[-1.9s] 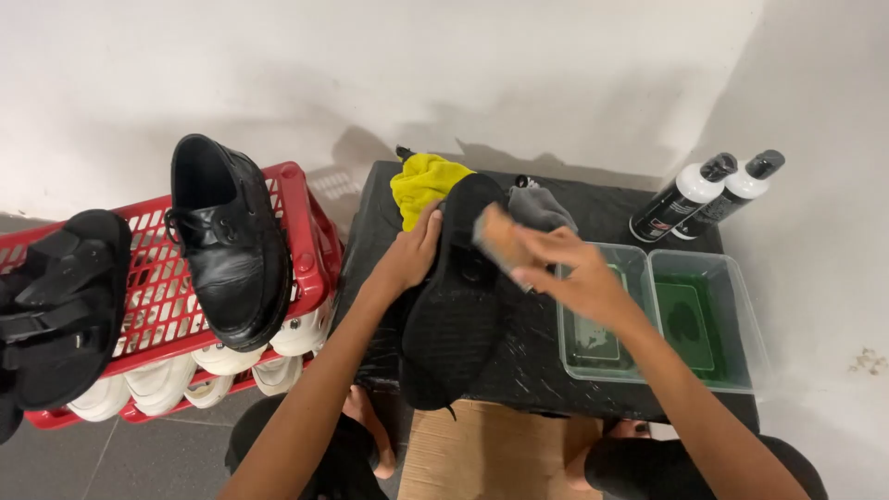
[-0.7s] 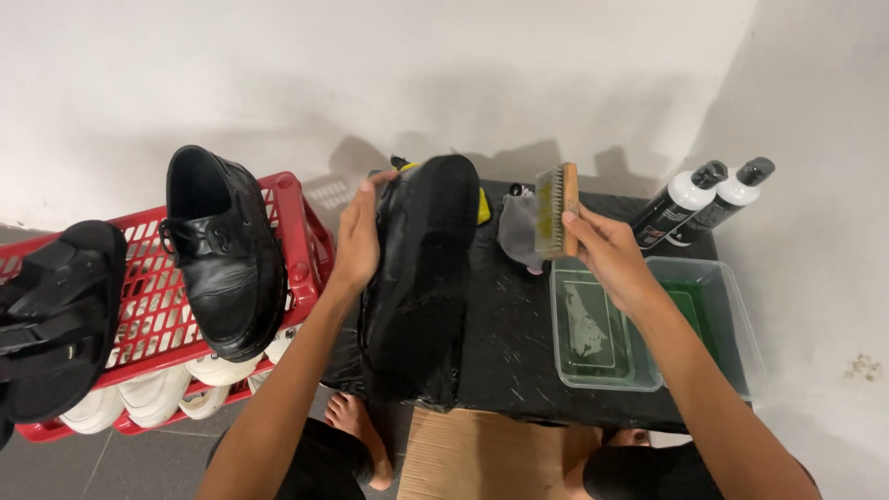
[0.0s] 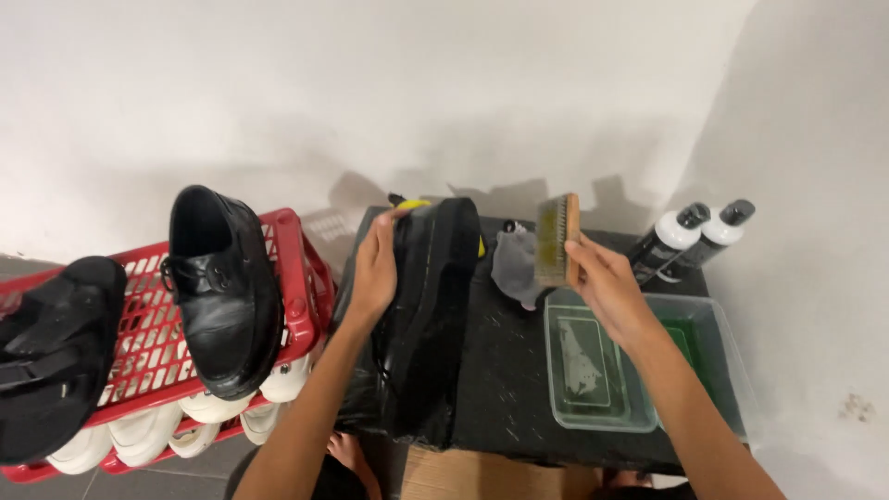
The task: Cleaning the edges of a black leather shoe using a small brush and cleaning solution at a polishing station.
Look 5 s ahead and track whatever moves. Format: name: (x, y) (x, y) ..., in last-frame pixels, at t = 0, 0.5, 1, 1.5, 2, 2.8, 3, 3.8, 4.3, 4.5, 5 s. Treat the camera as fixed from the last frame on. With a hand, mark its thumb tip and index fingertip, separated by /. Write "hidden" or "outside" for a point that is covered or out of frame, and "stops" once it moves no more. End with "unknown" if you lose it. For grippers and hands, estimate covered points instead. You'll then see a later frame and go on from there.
wooden bristle brush: (558, 240) (536, 244) (473, 247) (472, 258) stops
grey and yellow cloth: (515, 264) (515, 264) (515, 264) (515, 264) (511, 265) (516, 273) (516, 285) (514, 292) (514, 292) (514, 292) (510, 300)
small pink brush: hidden hidden hidden hidden hidden hidden (512, 232) (512, 238) (530, 210) (547, 192) (508, 266)
left hand: (379, 215)/(406, 207) (375, 209)/(398, 204) (369, 212)/(395, 207) (372, 213)/(395, 208) (376, 211)/(398, 206) (380, 211)/(399, 207) (381, 211)/(400, 206) (385, 211)/(402, 207) (395, 217)/(406, 212) (399, 220)/(406, 214) (407, 221)/(392, 224)
right hand: (564, 238)/(563, 228) (538, 245)/(547, 229) (479, 248)/(490, 223) (558, 224)/(559, 216) (532, 236)/(532, 235) (532, 214)/(526, 225) (517, 234)/(526, 236) (531, 256)/(530, 265) (521, 227)/(530, 229) (549, 215)/(559, 213) (512, 300)/(529, 284)

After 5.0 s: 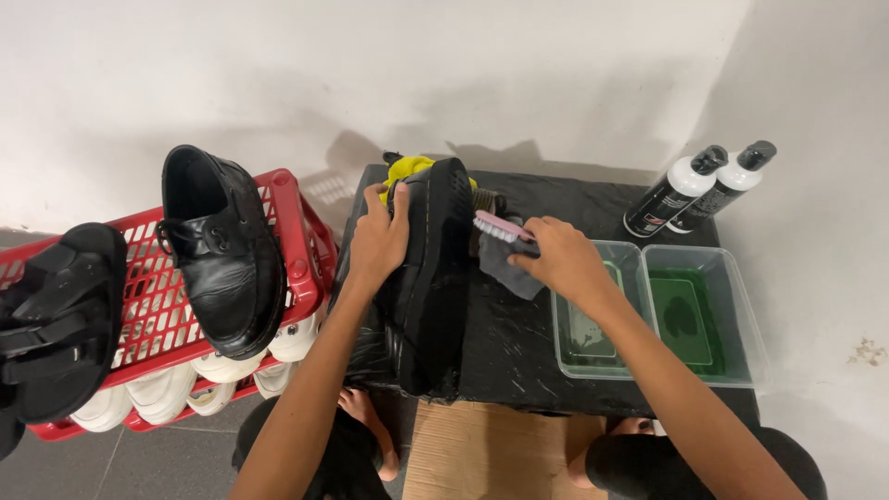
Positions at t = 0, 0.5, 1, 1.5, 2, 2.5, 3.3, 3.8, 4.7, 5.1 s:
grey and yellow cloth: (510, 264) (535, 221) (564, 180) (530, 217) (525, 172) (522, 207) stops
small pink brush: (507, 229) (556, 151) (607, 107) (535, 177) (496, 145) (508, 178) (504, 177) (508, 188) (535, 211) (539, 219)
left hand: (403, 186)/(388, 190) (390, 183)/(395, 226) (381, 182)/(376, 223) (387, 181)/(396, 221) (391, 179)/(398, 219) (398, 184)/(404, 222) (399, 181)/(404, 221) (392, 176)/(399, 213) (370, 178)/(385, 180) (390, 189)/(399, 225)
right hand: (512, 264)/(528, 247) (553, 182)/(572, 186) (615, 136)/(626, 139) (519, 221)/(541, 207) (475, 185)/(508, 184) (493, 197)/(520, 224) (506, 201)/(510, 207) (498, 204)/(499, 213) (522, 229)/(534, 251) (525, 232)/(544, 259)

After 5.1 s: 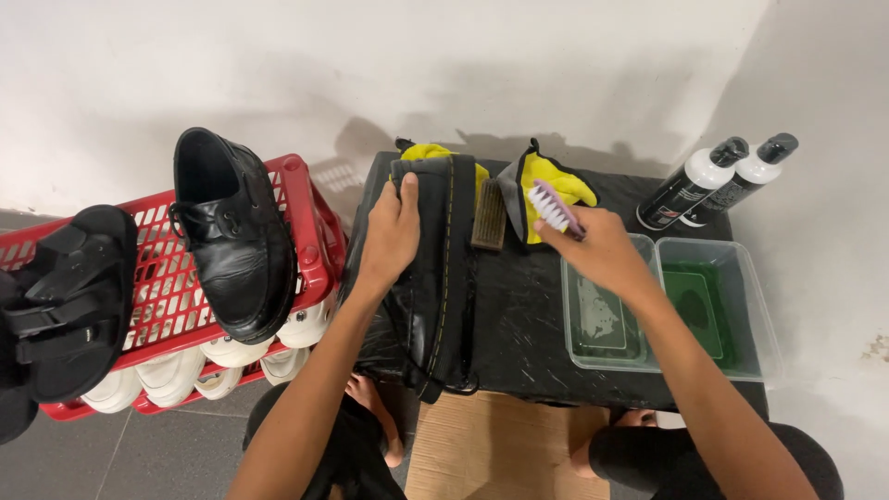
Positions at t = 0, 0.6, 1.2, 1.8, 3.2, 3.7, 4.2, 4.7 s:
black leather shoe: (435, 275) (440, 277) (441, 278) (447, 280) (413, 233) (413, 241) (419, 251) (460, 283)
wooden bristle brush: (489, 214) (489, 214) (489, 214) (489, 214) (489, 214) (478, 209) (494, 161) (484, 168)
small pink brush: (556, 210) (579, 229) (611, 261) (607, 272) (501, 175) (484, 178) (504, 128) (508, 125)
left hand: (405, 177)/(413, 213) (422, 181)/(425, 209) (424, 181)/(418, 210) (447, 198)/(421, 242) (378, 158)/(390, 192) (378, 172)/(395, 209) (382, 170)/(403, 209) (438, 200)/(459, 230)
right hand: (541, 223)/(560, 250) (592, 253)/(577, 244) (631, 276)/(618, 251) (625, 287)/(614, 260) (480, 202)/(507, 212) (464, 226)/(498, 213) (489, 196)/(520, 172) (504, 184)/(526, 162)

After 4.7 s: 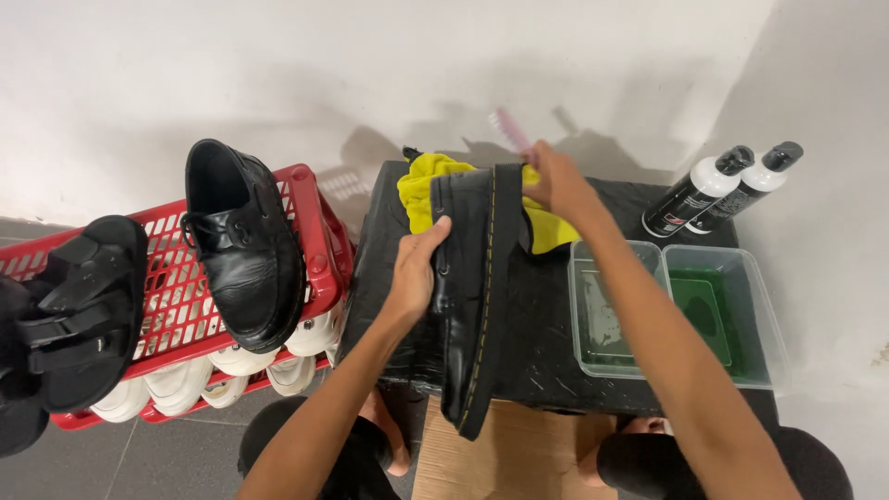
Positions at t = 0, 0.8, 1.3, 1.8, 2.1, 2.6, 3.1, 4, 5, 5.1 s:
black leather shoe: (472, 292) (495, 301) stops
small pink brush: (515, 135) (621, 252) (609, 278) (612, 284) (606, 294) (614, 241) (549, 242) (546, 223) (551, 221) (548, 212)
left hand: (450, 210)/(471, 239) (495, 233)/(464, 257) (490, 232)/(481, 254) (471, 221)/(469, 256) (470, 221)/(469, 258) (478, 222)/(458, 254) (473, 219)/(472, 258) stops
right hand: (512, 192)/(534, 171) (626, 275)/(661, 295) (625, 289)/(626, 282) (633, 300)/(629, 288) (632, 310)/(626, 295) (639, 258)/(620, 240) (576, 251)/(566, 232) (570, 239)/(561, 228) (576, 241)/(567, 231) (571, 234)/(564, 242)

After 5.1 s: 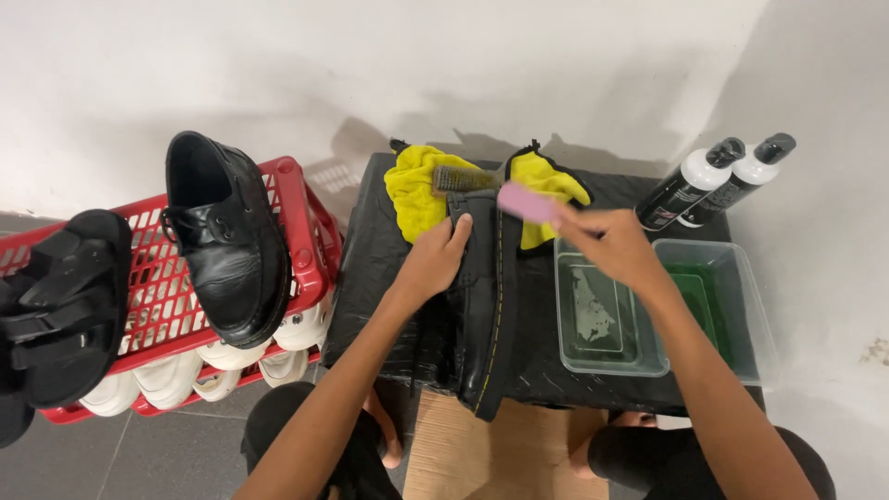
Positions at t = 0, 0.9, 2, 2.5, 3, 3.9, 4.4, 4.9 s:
small pink brush: (536, 207) (545, 218) (536, 260) (540, 238) (542, 245) (540, 270) (541, 279) (540, 281)
left hand: (464, 216)/(462, 253) (462, 216)/(461, 251) (462, 235)/(461, 239) (463, 247)/(462, 231) (464, 247)/(464, 231) (468, 219)/(456, 254) (475, 225)/(454, 257) (479, 229)/(455, 261)
right hand: (559, 230)/(553, 238) (573, 239)/(561, 220) (567, 274)/(551, 259) (568, 256)/(555, 238) (572, 260)/(557, 239) (578, 280)/(558, 263) (580, 285)/(561, 270) (569, 283)/(553, 273)

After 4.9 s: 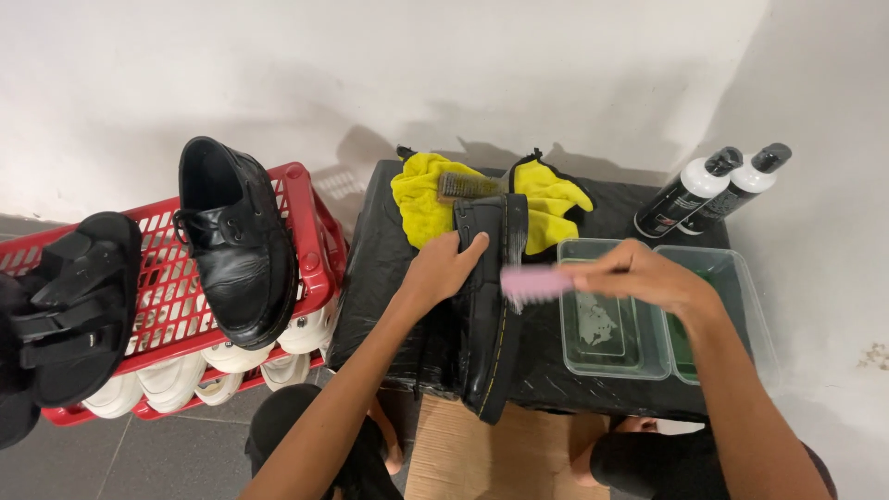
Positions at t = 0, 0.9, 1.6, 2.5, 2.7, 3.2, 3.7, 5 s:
small pink brush: (543, 283) (547, 280) (547, 278) (552, 251) (553, 279) (547, 289) (541, 269) (538, 286)
right hand: (572, 285)/(556, 276) (576, 286)/(559, 271) (572, 287)/(556, 269) (574, 265)/(558, 247) (579, 287)/(562, 273) (577, 299)/(558, 284) (571, 278)/(559, 268) (569, 294)/(556, 284)

